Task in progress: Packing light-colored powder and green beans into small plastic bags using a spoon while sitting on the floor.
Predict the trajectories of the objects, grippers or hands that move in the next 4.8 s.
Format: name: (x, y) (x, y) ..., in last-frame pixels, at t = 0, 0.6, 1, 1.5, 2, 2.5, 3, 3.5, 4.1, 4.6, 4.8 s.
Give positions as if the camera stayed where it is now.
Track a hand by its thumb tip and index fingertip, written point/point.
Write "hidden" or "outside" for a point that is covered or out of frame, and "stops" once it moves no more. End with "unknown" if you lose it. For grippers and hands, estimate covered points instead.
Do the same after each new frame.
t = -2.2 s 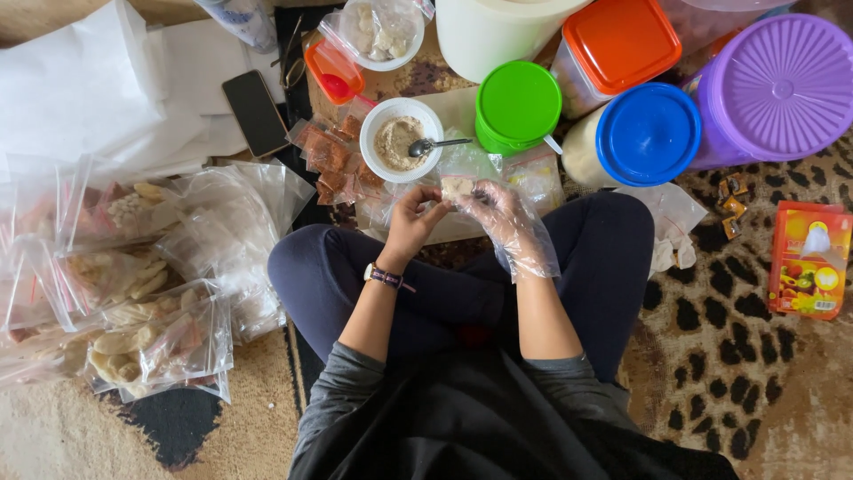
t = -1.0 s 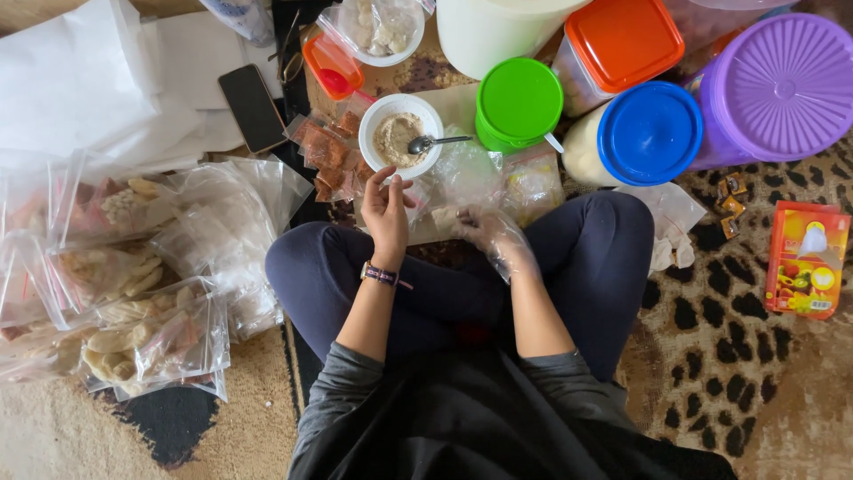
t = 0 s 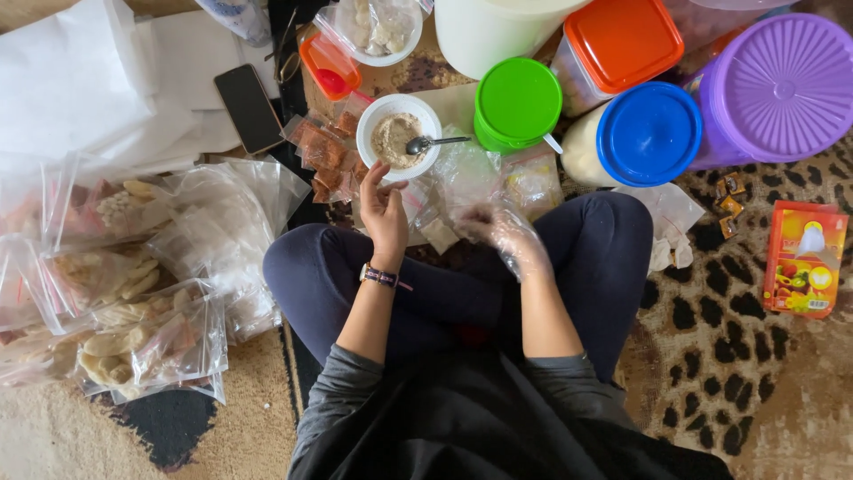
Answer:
small clear zip bag for beans: hidden hidden hidden hidden hidden (488, 223) (487, 218) (473, 208) (472, 211) stops
left hand: (391, 191)/(387, 166) (401, 184)/(397, 167) (408, 185)/(405, 169) (404, 189)/(403, 175) (401, 197)/(401, 184) (469, 219)/(464, 212) (466, 213)/(468, 213) (464, 203)/(461, 204) (474, 209)/(469, 209) (474, 221)/(470, 222) (466, 225)/(462, 225)
right hand: (457, 225)/(460, 218) (541, 180)/(541, 179) (530, 173)/(536, 176) (533, 179)/(537, 178) (531, 174)/(536, 175) (512, 206)/(516, 202) (505, 198)/(513, 194) (473, 209)/(484, 184) (480, 212)/(478, 200) (482, 209)/(481, 194) (478, 210)/(476, 200)

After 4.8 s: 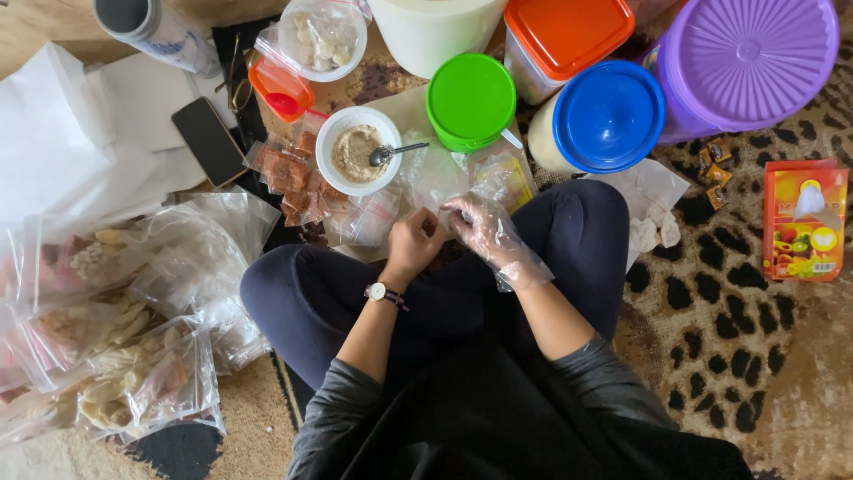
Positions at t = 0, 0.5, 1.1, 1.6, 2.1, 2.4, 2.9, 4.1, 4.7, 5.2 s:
small clear zip bag for beans: (441, 220) (441, 224) (437, 228) (437, 224) (422, 216) (418, 213) (409, 213) (414, 156) (420, 137) (430, 118)
round green lid: (472, 96) (472, 96) (472, 96) (472, 96) (471, 95) (474, 90) (485, 76) (612, 114) stops
white plastic spoon: (510, 137) (510, 137) (510, 137) (510, 137) (510, 137) (510, 137) (510, 137) (482, 110) (497, 118) (488, 135)
left hand: (439, 229)/(434, 230) (459, 240)/(440, 207) (457, 239)/(445, 215) (455, 237)/(448, 215) (443, 220)/(433, 211) (439, 217)/(427, 207) (429, 219)/(419, 203) (438, 155)/(418, 130) (441, 138)/(421, 111) (449, 118)/(435, 90)
right hand: (445, 215)/(441, 205) (450, 215)/(445, 206) (453, 210)/(453, 208) (446, 214)/(448, 212) (468, 157)/(468, 121) (472, 148)/(479, 125) (518, 84)/(511, 79) (511, 126)/(519, 121) (512, 112)/(510, 101) (517, 136)/(509, 136)

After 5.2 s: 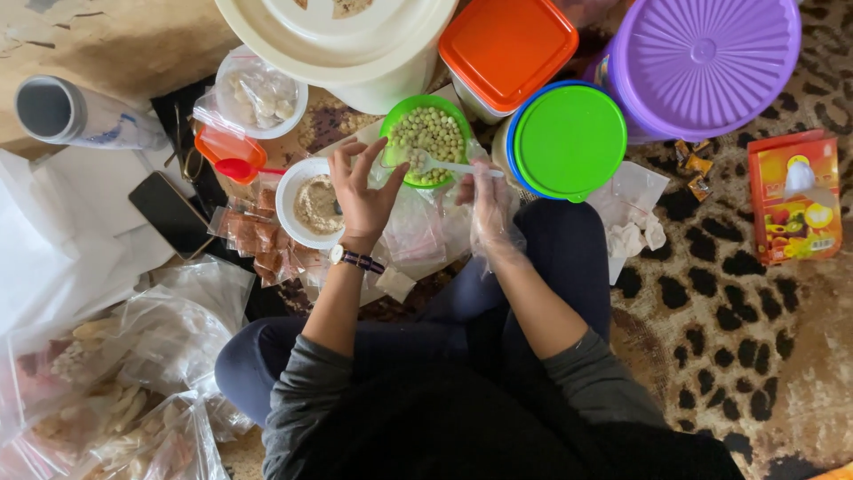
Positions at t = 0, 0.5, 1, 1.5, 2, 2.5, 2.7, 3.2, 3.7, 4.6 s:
small clear zip bag for beans: (385, 168) (382, 158) (413, 140) (432, 138) (416, 141) (374, 189) (377, 187) (395, 154) (424, 141) (394, 174)
white plastic spoon: (453, 167) (465, 175) (476, 141) (462, 125) (429, 143) (445, 167) (453, 170) (470, 162) (482, 135) (447, 163)
left hand: (406, 164)/(385, 141) (404, 157)/(380, 128) (429, 149)/(410, 117) (448, 149)/(427, 117) (436, 147)/(408, 117) (395, 185)/(364, 162) (399, 185)/(369, 162) (409, 157)/(384, 129) (441, 148)/(422, 114) (418, 183)/(385, 155)
right hand: (482, 166)/(474, 164) (510, 177)/(501, 169) (519, 135)/(506, 126) (486, 115)/(475, 108) (460, 141)/(441, 123) (464, 163)/(456, 160) (477, 163)/(471, 165) (514, 170)/(506, 163) (516, 129)/(504, 122) (458, 176)/(449, 162)

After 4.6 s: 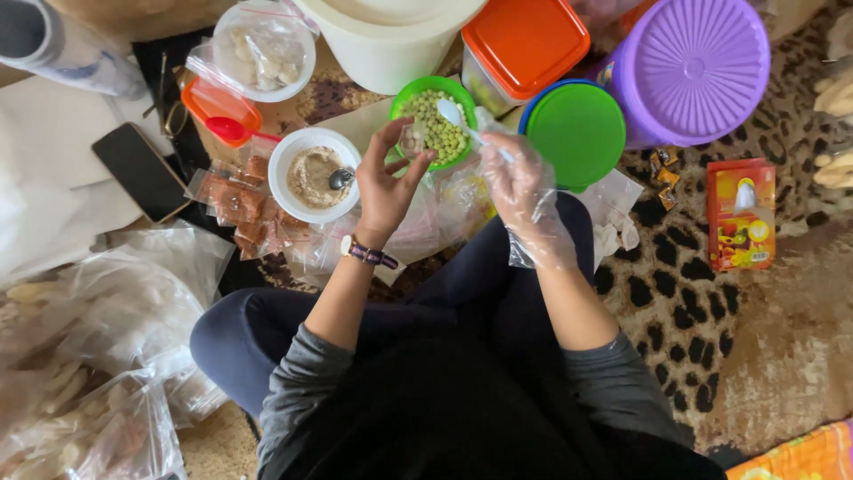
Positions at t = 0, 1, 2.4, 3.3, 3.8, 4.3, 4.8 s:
small clear zip bag for beans: (412, 141) (409, 263) (421, 271) (422, 256) stops
white plastic spoon: (473, 132) (453, 154) stops
left hand: (435, 153)/(405, 121) (434, 266)/(397, 233) (421, 263)/(417, 260) (410, 243)/(410, 245) stops
right hand: (488, 142)/(479, 128) (411, 277)/(417, 269) (424, 284)/(430, 275) (427, 258)/(427, 255) (424, 249)/(423, 250) stops

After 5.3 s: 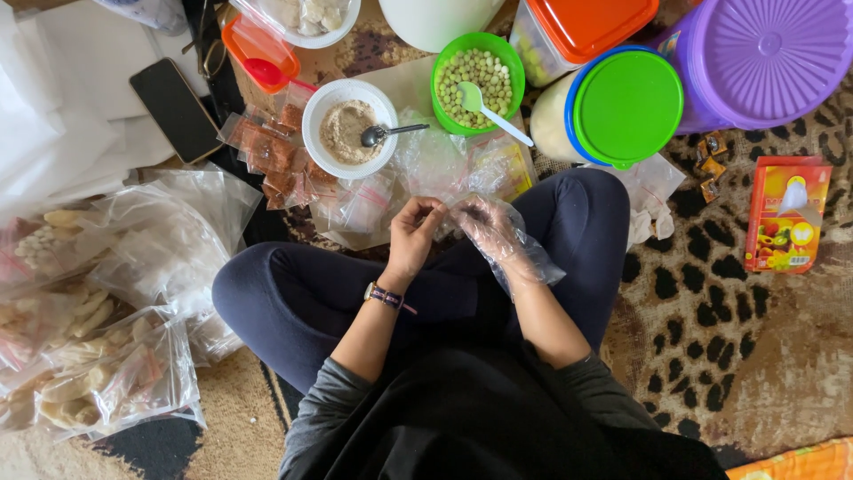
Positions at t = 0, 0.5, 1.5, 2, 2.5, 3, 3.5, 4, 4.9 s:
small clear zip bag for beans: (450, 219) (450, 220) (437, 224) (457, 187) (483, 192) stops
left hand: (443, 208)/(442, 209) (444, 208)/(443, 207) (425, 210)/(427, 214) (372, 187)/(372, 180) (429, 223)/(425, 217) (412, 214)/(409, 213) (398, 202)/(395, 202) (405, 205)/(391, 194) (408, 195)/(398, 188)
right hand: (452, 214)/(452, 209) (449, 213)/(451, 209) (438, 217)/(441, 217) (461, 194)/(467, 200) (434, 229)/(437, 222) (428, 233)/(433, 225) (454, 204)/(454, 195) (603, 175)/(629, 150) (630, 172)/(642, 159)

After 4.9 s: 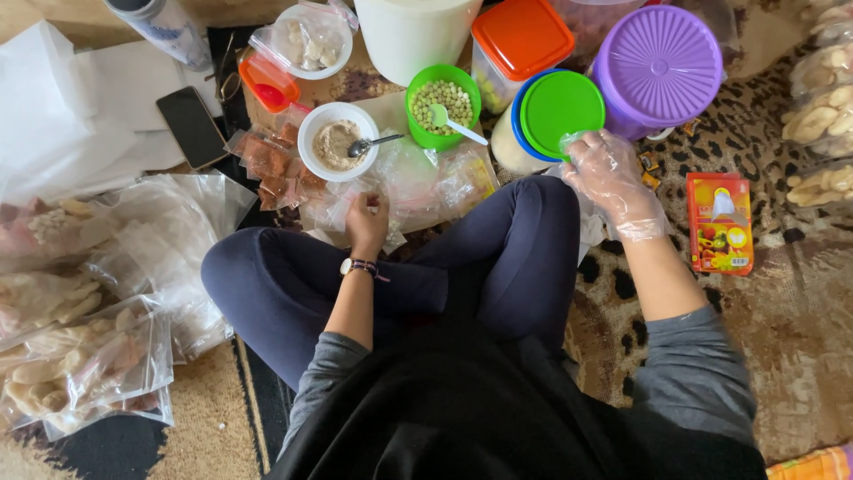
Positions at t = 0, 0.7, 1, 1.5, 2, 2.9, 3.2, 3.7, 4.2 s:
round green lid: (562, 115) (558, 92) (482, 86) (446, 103) (443, 93) stops
left hand: (384, 203)/(375, 198) (375, 202)/(369, 197) (359, 199)/(356, 193) (385, 197)/(380, 193) (392, 195)/(386, 191) (402, 192)/(402, 189) (398, 176)/(398, 172) (426, 206)/(421, 191) (425, 198)/(420, 188)
right hand: (565, 166)/(573, 154) (570, 114)/(577, 104) (483, 113)/(492, 111) (438, 140)/(444, 123) (424, 150)/(429, 116) (429, 191)/(426, 174) (427, 178)/(428, 164) (412, 185)/(416, 175) (416, 179)/(416, 176)

